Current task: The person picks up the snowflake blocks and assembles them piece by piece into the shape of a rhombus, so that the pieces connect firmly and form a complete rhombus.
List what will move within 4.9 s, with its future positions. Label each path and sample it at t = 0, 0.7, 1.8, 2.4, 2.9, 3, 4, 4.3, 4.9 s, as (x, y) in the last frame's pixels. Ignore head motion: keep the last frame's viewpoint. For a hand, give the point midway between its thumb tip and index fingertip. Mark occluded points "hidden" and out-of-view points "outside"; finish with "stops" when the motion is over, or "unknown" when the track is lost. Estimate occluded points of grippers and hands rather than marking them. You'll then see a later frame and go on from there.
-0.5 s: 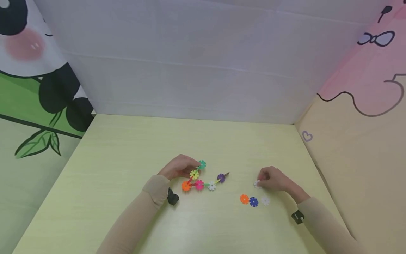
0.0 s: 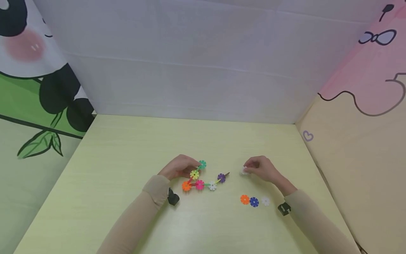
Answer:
white snowflake block: (244, 171) (223, 162) (211, 164) (210, 165) (209, 165) (209, 166) (208, 164) stops
right hand: (238, 169) (217, 161) (207, 165) (205, 165) (204, 166) (204, 166) (203, 165) (201, 164) (210, 162)

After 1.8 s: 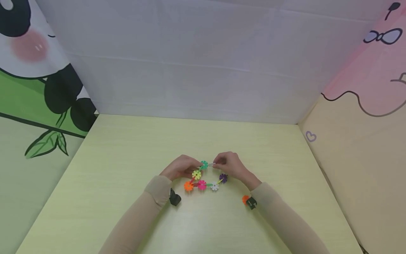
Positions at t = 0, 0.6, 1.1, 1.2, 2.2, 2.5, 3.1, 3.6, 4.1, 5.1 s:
right hand: (208, 165) (206, 165) (205, 166) (205, 166) (204, 165) (202, 164) (211, 162) (243, 176) (264, 189) (262, 195)

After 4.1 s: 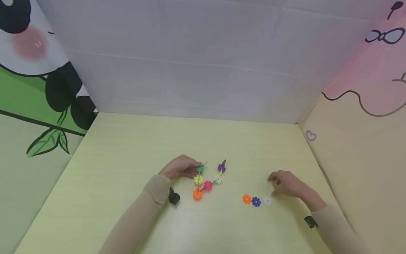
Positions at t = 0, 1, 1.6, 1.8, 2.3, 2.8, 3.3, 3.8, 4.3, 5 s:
white snowflake block: (268, 201) (269, 197) (242, 166) (228, 160) (213, 161) stops
right hand: (263, 188) (262, 194) (236, 163) (223, 157) (208, 158) (206, 157) stops

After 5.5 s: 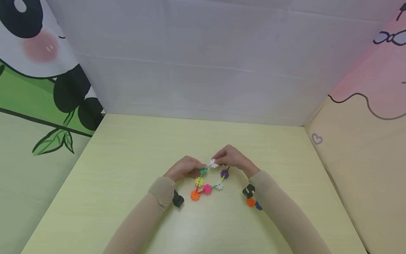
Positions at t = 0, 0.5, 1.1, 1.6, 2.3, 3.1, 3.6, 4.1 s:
blue snowflake block: (259, 206) (259, 206) (259, 206) (259, 206) (261, 206) (263, 201) (251, 178) (233, 163)
right hand: (209, 160) (206, 159) (207, 157) (226, 162) (251, 199) (256, 197) (245, 176) (228, 161)

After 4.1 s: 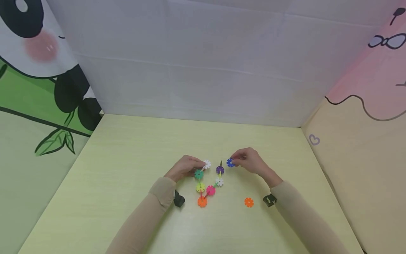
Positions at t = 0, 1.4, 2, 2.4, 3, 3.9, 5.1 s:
blue snowflake block: (230, 163) (210, 159) (208, 161) stops
right hand: (226, 161) (206, 159) (204, 159) (203, 158) (202, 157) (228, 173) (241, 192)

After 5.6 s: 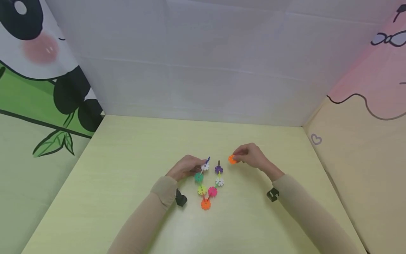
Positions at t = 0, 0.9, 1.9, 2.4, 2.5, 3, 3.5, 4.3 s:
orange snowflake block: (233, 159) (214, 153) (212, 155) stops
right hand: (227, 158) (208, 151) (206, 152) stops

